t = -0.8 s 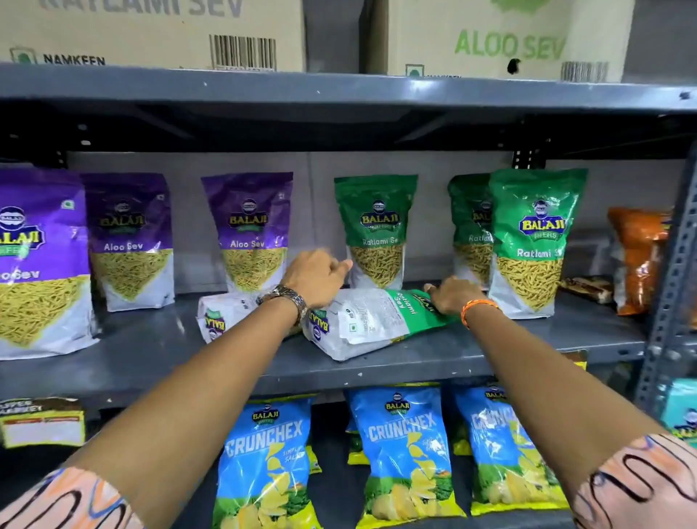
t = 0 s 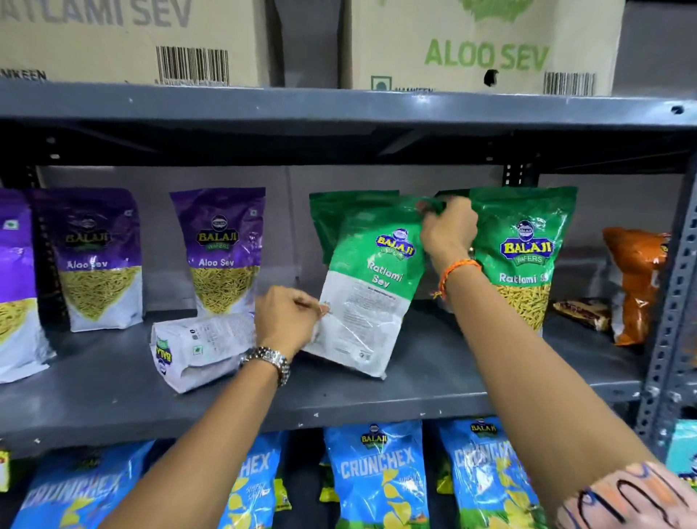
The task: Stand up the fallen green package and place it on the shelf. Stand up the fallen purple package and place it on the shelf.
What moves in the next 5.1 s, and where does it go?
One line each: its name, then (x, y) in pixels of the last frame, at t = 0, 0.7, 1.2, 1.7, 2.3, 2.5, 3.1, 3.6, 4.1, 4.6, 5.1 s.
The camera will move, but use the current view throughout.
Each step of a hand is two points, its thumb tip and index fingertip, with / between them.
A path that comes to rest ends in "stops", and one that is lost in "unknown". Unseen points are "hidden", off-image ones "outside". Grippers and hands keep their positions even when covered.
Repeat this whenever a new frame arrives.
purple Aloo Sev packet: (209, 347) (209, 347) (209, 347) (209, 347) (243, 346) (257, 345) (231, 298) (219, 280) (213, 284) (208, 280) (202, 280)
left hand: (320, 309)/(321, 312) (382, 298)/(365, 296) (340, 259)/(367, 279) (360, 287)/(352, 293) (192, 293)/(184, 305) (182, 321)/(175, 327) (124, 366)/(133, 324) (168, 363)/(139, 317) (133, 289)/(174, 305) (97, 280)/(141, 293) (175, 362)/(171, 323)
right hand: (428, 208)/(439, 204) (414, 260)/(389, 274) (418, 281)/(409, 284) (404, 285)/(383, 296) (262, 332)/(260, 326) (251, 323)/(250, 325) (200, 272)/(196, 271) (207, 270)/(212, 256) (215, 297)/(195, 310) (205, 316)/(234, 290) (183, 346)/(194, 312)

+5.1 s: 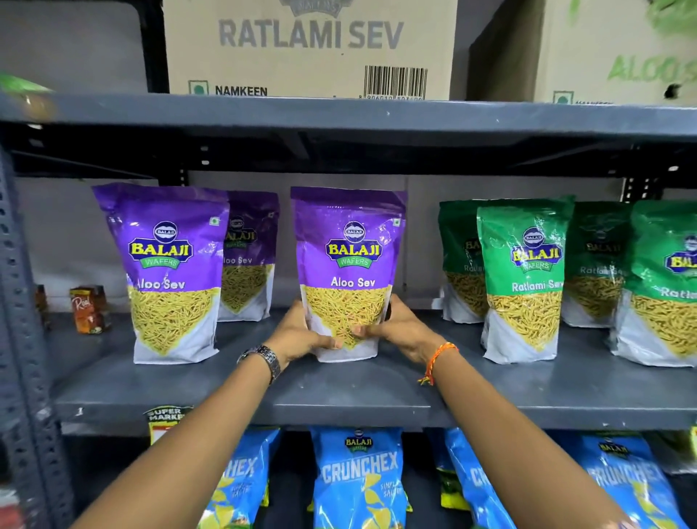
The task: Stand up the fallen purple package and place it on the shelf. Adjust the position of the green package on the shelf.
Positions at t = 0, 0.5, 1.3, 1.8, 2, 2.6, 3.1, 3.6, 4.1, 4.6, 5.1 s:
green Ratlami Sev packet: (525, 280) (525, 280) (525, 280) (525, 280) (525, 280) (525, 280) (525, 280) (520, 276) (558, 290) (601, 289) (601, 289)
purple Aloo Sev packet: (169, 274) (169, 274) (165, 268) (174, 274) (158, 279) (176, 304) (176, 304) (176, 304) (176, 304) hidden hidden
left hand: (347, 350)/(325, 314) (335, 366)/(324, 331) (159, 345)/(141, 304) (163, 353)/(139, 319) (152, 365)/(116, 318) (152, 357)/(94, 314) (450, 338)/(429, 296) (555, 330)/(511, 309) (553, 359)/(533, 319) (604, 325)/(552, 287) (696, 333)/(646, 312)
right hand: (352, 335)/(358, 303) (358, 353)/(357, 321) (176, 303)/(200, 275) (167, 322)/(176, 317) (143, 335)/(167, 319) (203, 322)/(243, 286) (570, 279)/(598, 268) (545, 332)/(546, 305) (574, 360)/(568, 331) (673, 316)/(689, 292) outside/(686, 307)

